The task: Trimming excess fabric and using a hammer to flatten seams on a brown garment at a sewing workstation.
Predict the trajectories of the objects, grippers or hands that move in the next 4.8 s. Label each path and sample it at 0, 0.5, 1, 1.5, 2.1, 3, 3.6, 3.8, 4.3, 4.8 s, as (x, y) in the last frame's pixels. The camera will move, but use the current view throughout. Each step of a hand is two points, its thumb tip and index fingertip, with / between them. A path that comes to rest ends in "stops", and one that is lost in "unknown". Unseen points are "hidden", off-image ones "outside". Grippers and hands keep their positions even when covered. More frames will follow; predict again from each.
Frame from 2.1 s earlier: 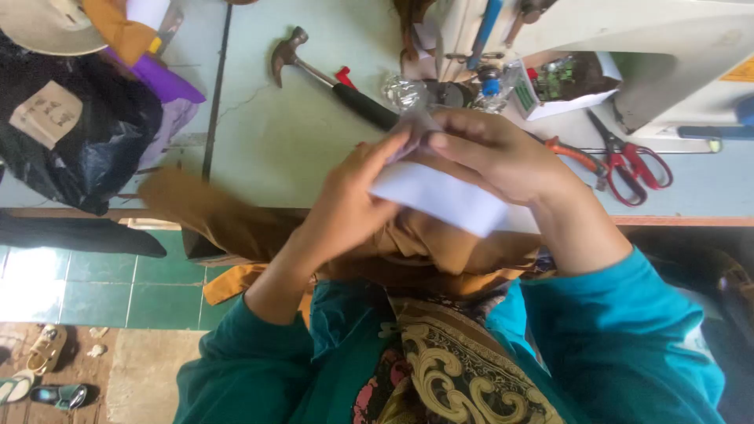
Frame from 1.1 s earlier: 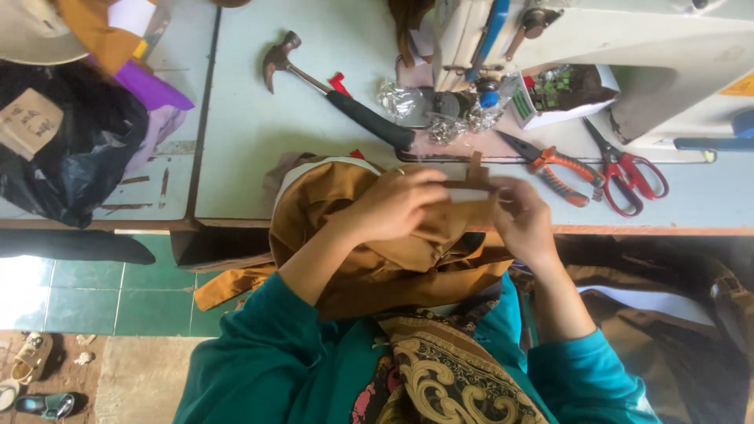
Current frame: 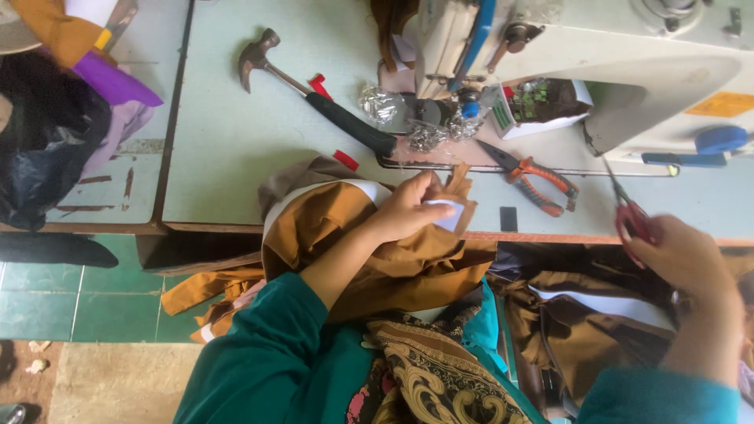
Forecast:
red-handled scissors: (628, 212) (545, 230) (527, 234) (526, 235) (517, 247) (507, 252) (513, 256) (517, 255) (513, 250) (525, 252)
left hand: (450, 211)/(439, 200) (460, 214)/(452, 192) (468, 227)/(462, 156) (468, 224)/(458, 152) (465, 217)/(475, 220) (473, 225)/(472, 234) (477, 227)/(473, 236) (478, 226)/(477, 235) (472, 225)/(477, 227) (458, 230)/(467, 231)
right hand: (625, 241)/(640, 252) (540, 252)/(548, 233) (522, 272)/(526, 227) (518, 261)/(535, 242) (507, 266)/(527, 261) (488, 266)/(501, 254) (498, 270)/(512, 267) (499, 271)/(515, 258) (498, 262)/(509, 254) (516, 279)/(526, 269)

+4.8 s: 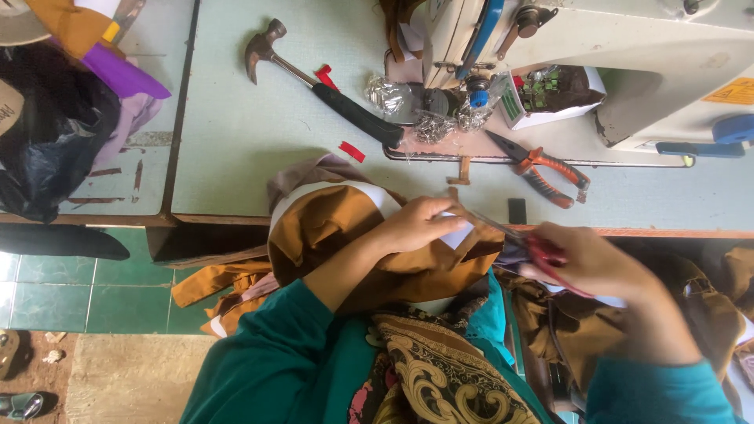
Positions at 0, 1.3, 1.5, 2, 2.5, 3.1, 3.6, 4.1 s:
brown garment with white waistband lining: (377, 247) (343, 252) (342, 249) (355, 243) (355, 248) (363, 240) (363, 237) (356, 232)
red-handled scissors: (530, 245) (610, 172) stops
left hand: (463, 223)/(472, 225) (418, 212)/(413, 220) (398, 169)/(396, 169) (380, 162)/(378, 145) (402, 193)/(403, 180) (432, 187)/(410, 189) (401, 183)/(400, 175) (396, 180)/(397, 167)
right hand: (522, 273)/(532, 263) (440, 208)/(425, 190) (440, 223)/(414, 181) (445, 216)/(422, 193) (420, 196)/(429, 171) (424, 194)/(417, 203) (436, 144)/(428, 142) (429, 140)/(430, 133)

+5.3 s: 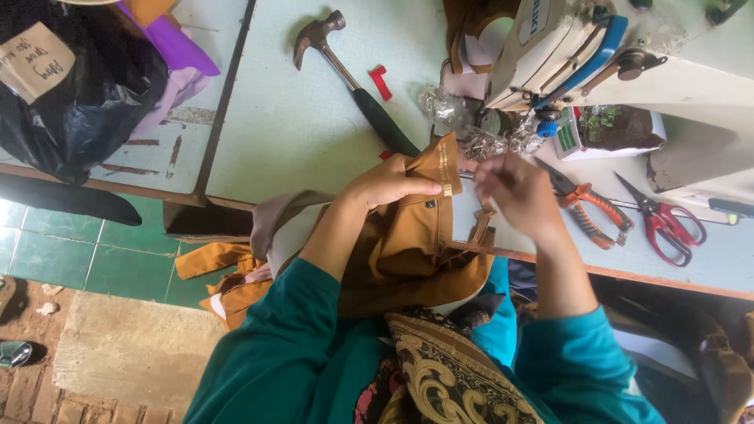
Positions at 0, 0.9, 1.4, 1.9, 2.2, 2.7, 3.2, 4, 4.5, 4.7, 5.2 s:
small metal hook fastener: (475, 177) (451, 186) (445, 187) hidden hidden hidden hidden hidden hidden hidden hidden
left hand: (439, 193)/(439, 183) (440, 195)/(443, 185) (437, 189)/(443, 175) (430, 177)/(439, 177) (420, 176)/(425, 179) (418, 177)/(419, 182) (416, 177)/(417, 183) (417, 176)/(421, 183) (435, 186)/(439, 186) (435, 187)/(433, 189) (453, 193)/(443, 193)
right hand: (481, 180)/(477, 174) (451, 193)/(453, 188) (446, 194)/(444, 194) (443, 194)/(443, 196) (444, 195)/(443, 198) (443, 194)/(442, 196) (443, 193)/(443, 195) (440, 193)/(440, 196) (438, 193)/(440, 195) (442, 195)/(443, 192) (443, 204)/(461, 173)

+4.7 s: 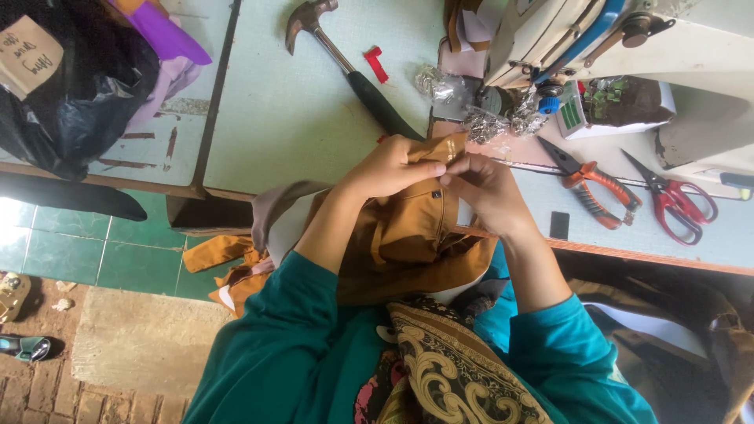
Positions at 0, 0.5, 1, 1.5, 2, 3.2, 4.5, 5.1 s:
left hand: (434, 170)/(432, 172) (452, 175)/(442, 175) (456, 171)/(444, 174) (456, 193)/(452, 177) (450, 185)/(446, 180) (444, 181)/(439, 174) (439, 178)/(439, 179) (445, 177)/(437, 179)
right hand: (441, 178)/(442, 174) (441, 186)/(460, 154) (447, 187)/(457, 182) (441, 193)/(457, 187) (443, 190)/(455, 179) (446, 195)/(438, 173) (451, 188)/(446, 185) (448, 186)/(460, 184)

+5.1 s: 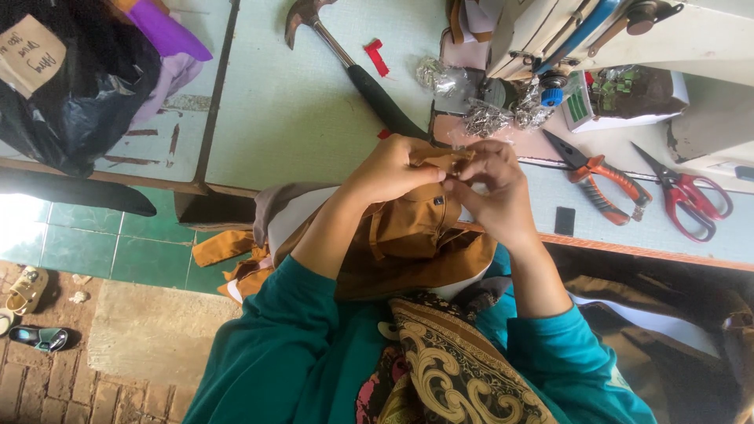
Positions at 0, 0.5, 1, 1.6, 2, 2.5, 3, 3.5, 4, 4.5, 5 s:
brown garment with white waistband lining: (395, 236) (395, 233) (395, 233) (395, 233) (395, 233) (396, 233) (397, 232) (392, 233) (372, 238) (379, 243) (371, 245)
left hand: (446, 172)/(437, 174) (448, 167)/(444, 170) (446, 163)/(446, 167) (450, 165)/(449, 170) (439, 174)/(438, 171) (439, 162)/(440, 166) (449, 175)/(443, 167) (442, 161)/(443, 163) (417, 227)/(383, 163) (423, 183)/(431, 194) (431, 209)/(426, 173)
right hand: (448, 182)/(461, 180) (449, 180)/(457, 190) (442, 183)/(445, 184) (442, 185)/(446, 183) (441, 181)/(460, 168) (452, 185)/(462, 159) (451, 184)/(450, 166) (453, 172)/(460, 159) (452, 196)/(448, 192) (454, 208)/(456, 210) (456, 212)/(455, 208)

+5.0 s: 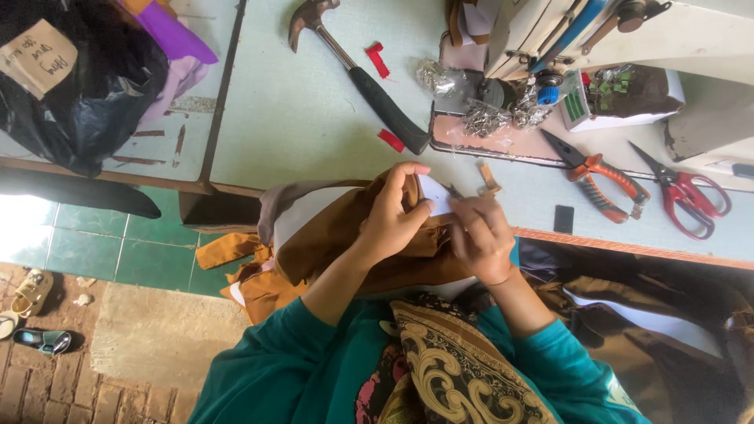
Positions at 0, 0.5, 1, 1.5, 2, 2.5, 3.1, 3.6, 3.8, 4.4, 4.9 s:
brown garment with white waistband lining: (371, 241) (372, 231) (371, 230) (366, 230) (354, 228) (355, 230) (356, 226) (356, 226) (356, 225) (362, 228) (363, 230)
left hand: (429, 206)/(424, 170) (436, 190)/(442, 173) (432, 185)/(434, 170) (426, 178)/(429, 164) stops
right hand: (454, 208)/(452, 204) (455, 195)/(452, 179) (443, 188)/(437, 179) (444, 111)/(465, 111) (430, 118)/(433, 118) (440, 101)/(441, 102) (441, 99)/(440, 99) (446, 99)/(444, 100) (445, 96)/(442, 97) (453, 143)/(448, 132) (447, 95)/(446, 103)

